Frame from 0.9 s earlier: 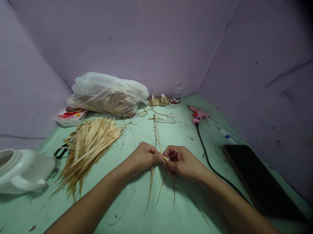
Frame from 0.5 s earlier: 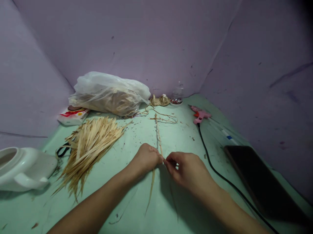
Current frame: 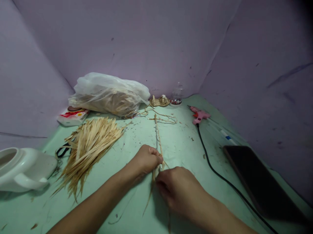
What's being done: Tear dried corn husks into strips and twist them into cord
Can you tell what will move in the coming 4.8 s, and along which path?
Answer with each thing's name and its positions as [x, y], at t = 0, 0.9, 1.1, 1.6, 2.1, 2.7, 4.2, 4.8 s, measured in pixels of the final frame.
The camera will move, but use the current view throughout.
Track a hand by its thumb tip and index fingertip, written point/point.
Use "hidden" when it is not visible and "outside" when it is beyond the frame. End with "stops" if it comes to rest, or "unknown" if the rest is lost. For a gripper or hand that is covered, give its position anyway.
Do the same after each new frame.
left hand: [162, 160]/[159, 163] [157, 161]/[156, 166] [155, 161]/[153, 168] [167, 190]/[168, 193] [162, 163]/[166, 168] [155, 165]/[152, 168] [154, 165]/[152, 171] [164, 186]/[167, 183]
right hand: [165, 189]/[163, 193] [159, 158]/[163, 164] [159, 158]/[162, 164] [158, 157]/[162, 163] [158, 157]/[162, 164] [165, 164]/[162, 167] [158, 162]/[163, 165] [157, 163]/[163, 169]

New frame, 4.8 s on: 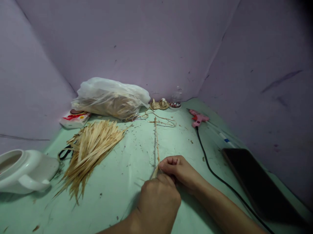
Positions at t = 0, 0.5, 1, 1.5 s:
left hand: [164, 188]/[167, 186] [156, 162]/[159, 161] [162, 164]/[160, 168] [166, 163]/[160, 167]

